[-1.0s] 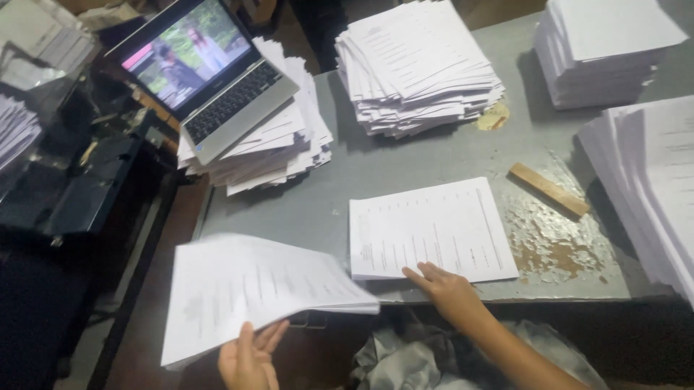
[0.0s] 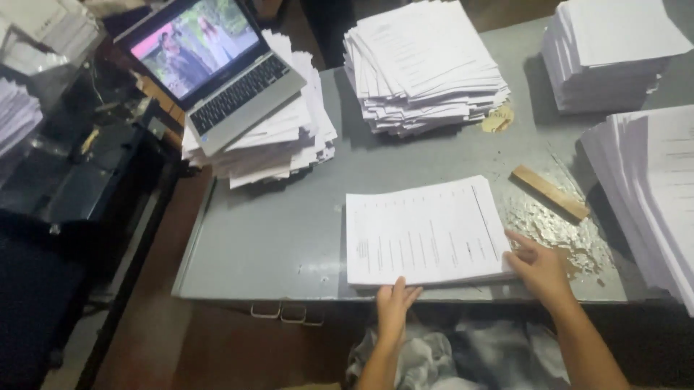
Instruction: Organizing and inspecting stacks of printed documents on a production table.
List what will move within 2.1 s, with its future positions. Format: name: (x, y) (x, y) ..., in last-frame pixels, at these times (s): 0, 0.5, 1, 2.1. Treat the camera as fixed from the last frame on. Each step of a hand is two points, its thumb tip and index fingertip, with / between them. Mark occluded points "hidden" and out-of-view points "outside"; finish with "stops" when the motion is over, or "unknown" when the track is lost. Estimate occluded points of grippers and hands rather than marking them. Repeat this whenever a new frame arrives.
left hand: (400, 278)/(406, 286) (404, 276)/(406, 289) (413, 284)/(408, 289) (414, 287)/(408, 294)
right hand: (508, 255)/(509, 230) (426, 283)/(421, 268) (428, 285)/(421, 273) (425, 285)/(421, 274)

